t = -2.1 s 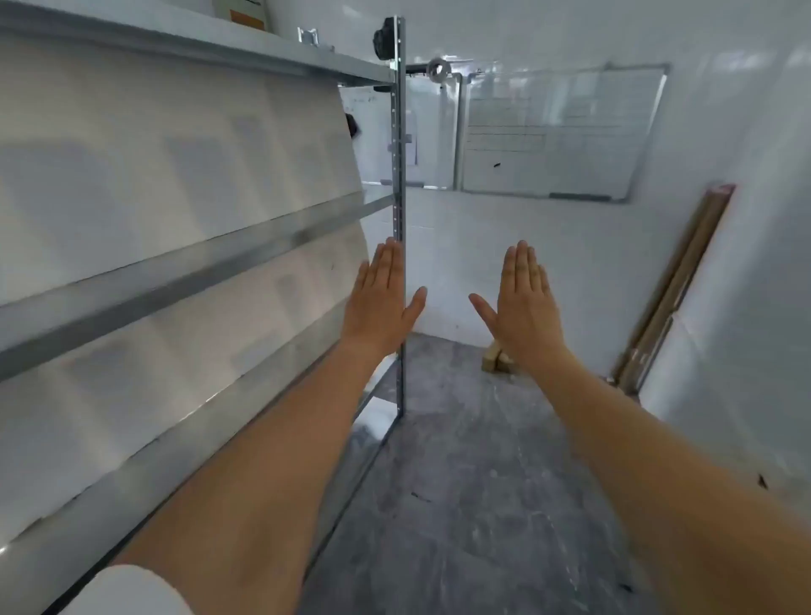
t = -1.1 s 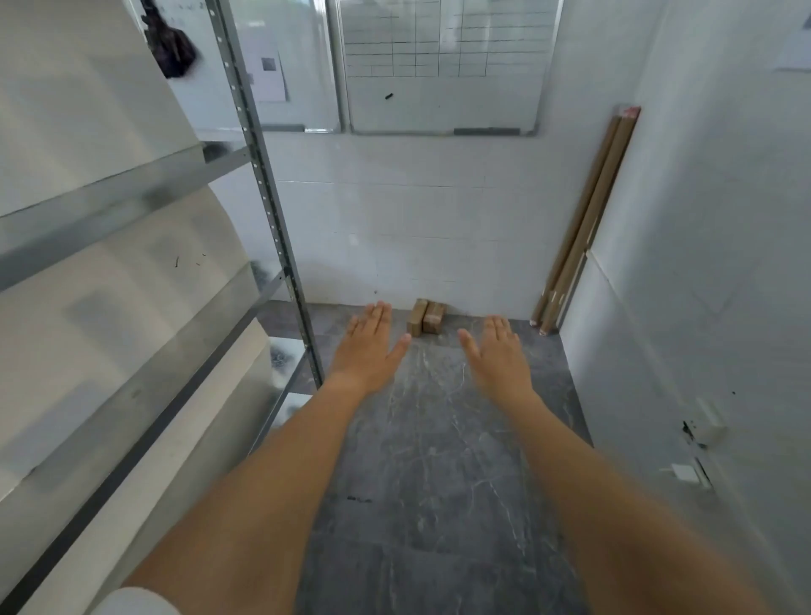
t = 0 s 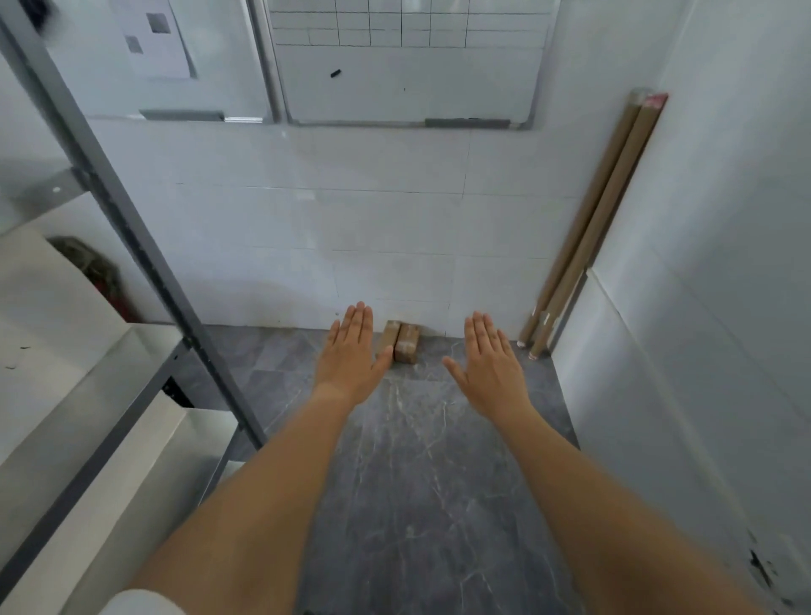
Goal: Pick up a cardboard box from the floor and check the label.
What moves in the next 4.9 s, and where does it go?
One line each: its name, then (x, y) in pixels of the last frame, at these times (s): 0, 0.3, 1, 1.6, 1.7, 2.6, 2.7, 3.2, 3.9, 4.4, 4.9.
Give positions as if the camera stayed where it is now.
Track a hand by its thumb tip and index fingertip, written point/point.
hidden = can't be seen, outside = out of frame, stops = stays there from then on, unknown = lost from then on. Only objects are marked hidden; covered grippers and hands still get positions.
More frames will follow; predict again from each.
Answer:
long cardboard box with a green note: (389, 340) (389, 340) (389, 340) (389, 340) (389, 340) (389, 340) (389, 340) (389, 340) (388, 342) (382, 315) (382, 263)
left hand: (387, 344)/(363, 305) (411, 295)/(389, 263) (377, 237)/(361, 220) (369, 229)/(359, 215) (371, 226)/(361, 212) (371, 258)/(366, 253) (371, 265)/(365, 262) (375, 300)/(368, 304) (379, 329)/(383, 342) (376, 304)/(381, 313) (376, 242)/(379, 258)
right hand: (445, 353)/(474, 314) (455, 305)/(477, 271) (404, 246)/(425, 232) (400, 240)/(415, 227) (403, 237)/(417, 226) (382, 263)/(394, 266) (386, 272)/(395, 271) (396, 302)/(401, 307) (397, 333)/(394, 338) (389, 302)/(383, 308) (390, 250)/(387, 254)

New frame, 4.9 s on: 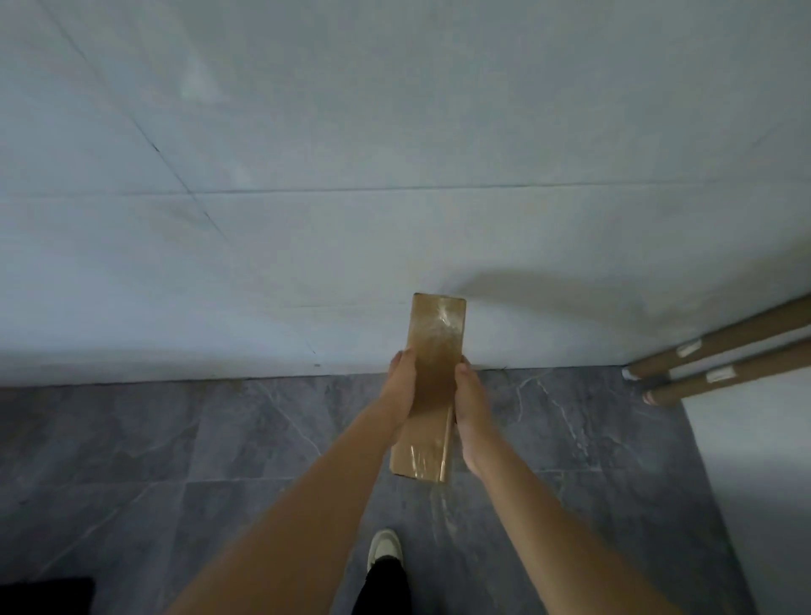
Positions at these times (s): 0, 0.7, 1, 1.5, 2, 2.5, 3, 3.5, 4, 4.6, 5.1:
long cardboard box with a green note: (431, 387) (610, 482) hidden hidden hidden hidden hidden hidden hidden hidden hidden
right hand: (457, 366)/(441, 358) outside/(677, 322) unknown

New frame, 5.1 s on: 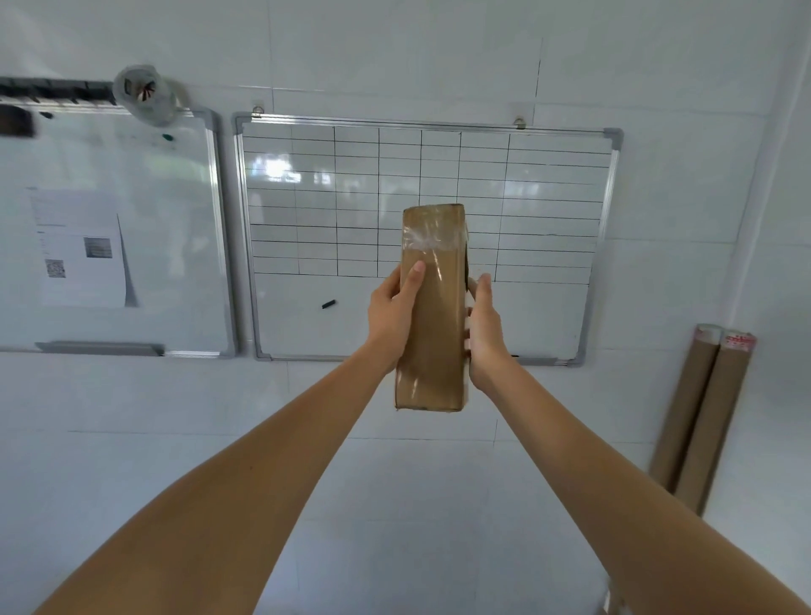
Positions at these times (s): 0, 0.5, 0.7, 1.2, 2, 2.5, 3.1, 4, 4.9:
long cardboard box with a green note: (433, 307) (433, 319) (440, 320) (441, 353) (461, 342) (414, 349) (403, 342) (440, 313) (442, 322)
left hand: (421, 264)/(423, 266) (422, 283)/(395, 281) (425, 289)/(415, 283) (433, 308)/(438, 317) (402, 351)/(407, 365) (360, 317)/(365, 322) (353, 290)/(324, 295) (412, 298)/(405, 279) (409, 308)/(411, 288)
right hand: (481, 278)/(449, 288) (467, 285)/(463, 271) (471, 287)/(478, 283) (470, 278)/(470, 294) (510, 294)/(531, 314) (488, 325)/(475, 337) (458, 326)/(453, 339) (451, 306)/(469, 294) (468, 314)/(474, 300)

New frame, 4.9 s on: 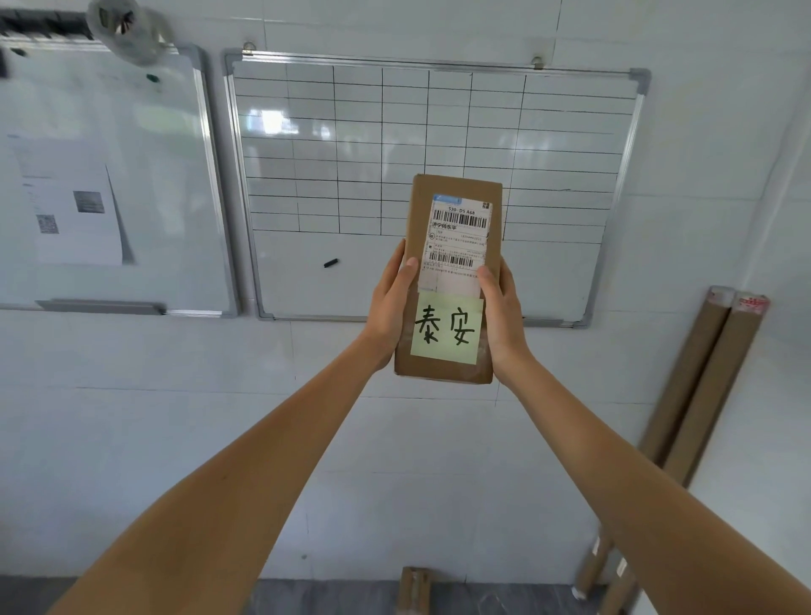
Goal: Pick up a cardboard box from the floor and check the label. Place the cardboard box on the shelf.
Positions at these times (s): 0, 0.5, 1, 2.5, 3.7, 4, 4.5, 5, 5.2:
long cardboard box with a green note: (450, 279) (419, 319) (307, 362) outside hidden hidden hidden hidden hidden
left hand: (416, 263)/(418, 242) (386, 306)/(385, 287) (269, 355)/(267, 339) outside unknown
right hand: (478, 270)/(483, 256) (446, 311)/(451, 298) (323, 349)/(333, 342) outside unknown

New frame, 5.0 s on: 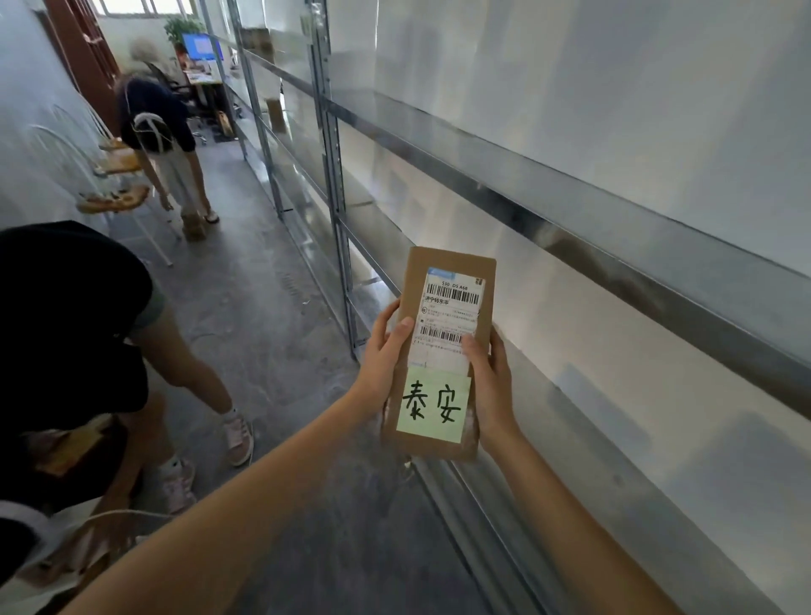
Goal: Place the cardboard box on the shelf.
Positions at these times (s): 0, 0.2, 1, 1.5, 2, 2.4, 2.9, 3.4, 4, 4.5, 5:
long cardboard box with a green note: (440, 351) (404, 325) (356, 240) (299, 216) (265, 200) (272, 180) (294, 182) (299, 185) (286, 177) (283, 116) (318, 76)
left hand: (410, 322)/(405, 304) (375, 300)/(373, 284) (332, 217)/(327, 212) (276, 195)/(273, 191) (243, 180)/(242, 178) (254, 163)/(254, 161) (280, 166)/(281, 160) (294, 166)/(300, 169) (290, 160)/(300, 159) (286, 108)/(293, 128) (307, 87)/(317, 95)
right hand: (459, 338)/(469, 323) (422, 314)/(430, 300) (366, 223)/(371, 218) (306, 199)/(315, 197) (271, 186)/(281, 184) (274, 164)/(286, 167) (301, 173)/(312, 171) (310, 180)/(324, 182) (303, 159)/(337, 176) (318, 94)/(329, 96) (355, 60)/(364, 71)

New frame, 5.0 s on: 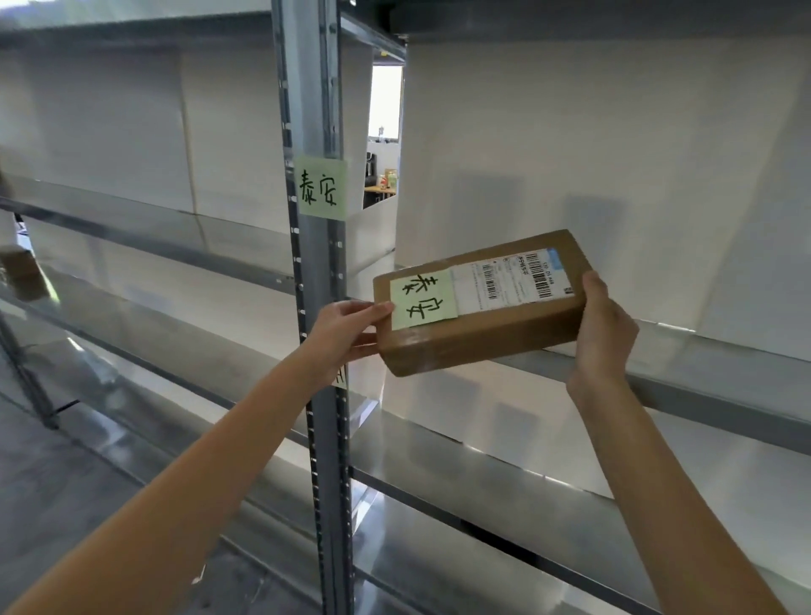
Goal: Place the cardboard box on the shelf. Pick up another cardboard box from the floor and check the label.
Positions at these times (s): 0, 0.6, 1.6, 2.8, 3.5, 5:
long cardboard box with a green note: (484, 304) (482, 290) (478, 274) hidden hidden hidden
left hand: (391, 310)/(386, 311) (401, 242)/(406, 255) (535, 244)/(517, 203) unknown
right hand: (588, 272)/(572, 280) (573, 275)/(557, 285) (634, 278)/(680, 256) unknown

